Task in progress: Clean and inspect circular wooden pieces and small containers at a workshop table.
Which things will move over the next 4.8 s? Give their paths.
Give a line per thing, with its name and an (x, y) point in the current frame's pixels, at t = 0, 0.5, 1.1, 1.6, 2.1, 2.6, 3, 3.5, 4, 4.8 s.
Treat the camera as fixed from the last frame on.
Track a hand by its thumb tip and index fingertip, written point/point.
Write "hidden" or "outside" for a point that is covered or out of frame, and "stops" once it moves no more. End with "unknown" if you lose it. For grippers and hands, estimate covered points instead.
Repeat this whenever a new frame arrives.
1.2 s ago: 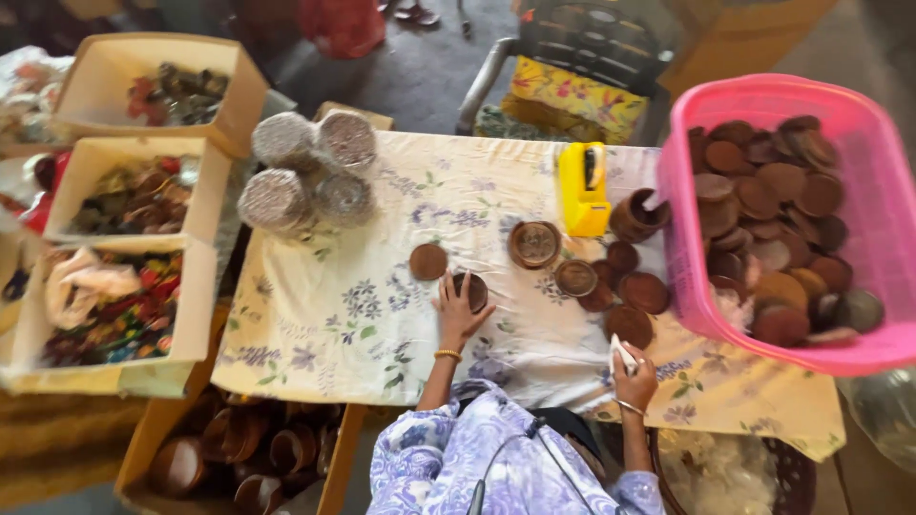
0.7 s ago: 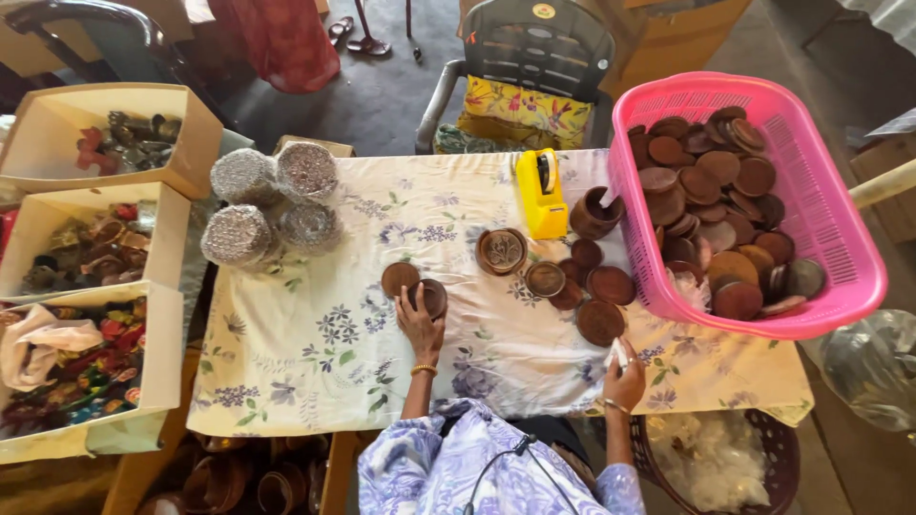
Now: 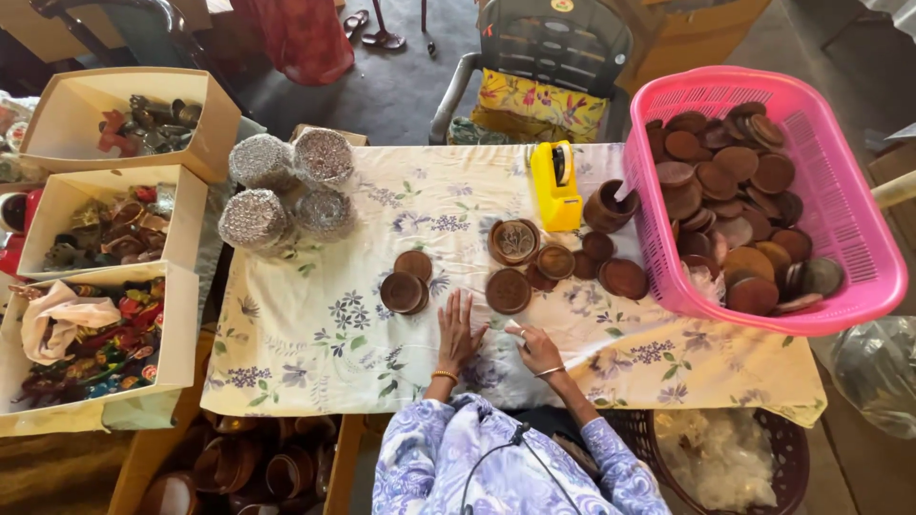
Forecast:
large brown wooden disc: (508, 290) (503, 299) (501, 296) (471, 309) (465, 314) (483, 311) (465, 304) (460, 299) (477, 303) (475, 316)
small pale piece of sandpaper: (514, 329) (494, 285) (488, 290) (458, 296) (479, 297) (470, 289) (473, 283) (455, 292) stops
left hand: (488, 324)/(469, 292) (486, 325)/(463, 294) (440, 295)/(416, 285) (460, 285)/(477, 294) (438, 289)/(472, 287) (444, 291)/(482, 291) (428, 288)/(467, 281) (428, 283)/(460, 276) (443, 284)/(472, 280) (472, 280)/(471, 299)
right hand: (517, 346)/(507, 327) (489, 312)/(507, 273) (485, 307)/(499, 279) (476, 309)/(477, 302) (496, 297)/(487, 296) (456, 308)/(456, 283) (465, 300)/(462, 281) (459, 311)/(449, 291) (454, 306)/(450, 281) (470, 291)/(461, 275)

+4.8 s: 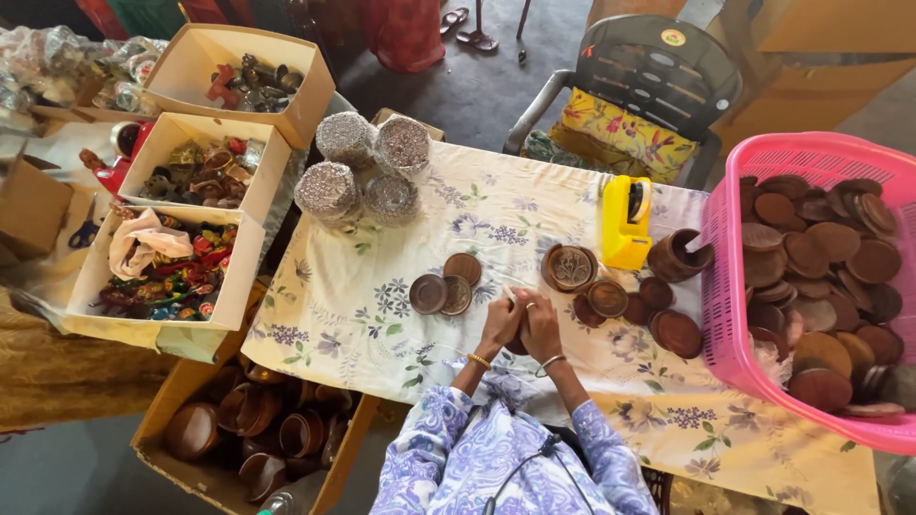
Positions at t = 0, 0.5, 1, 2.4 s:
small pale piece of sandpaper: (512, 296) (548, 293) (541, 295) (549, 301)
left hand: (525, 292)/(519, 310) (523, 306)/(520, 301) (517, 314)/(519, 309) (525, 324)/(526, 315)
right hand: (523, 304)/(517, 286) (546, 300)/(547, 282) (536, 309)/(532, 289) (541, 310)/(550, 285)

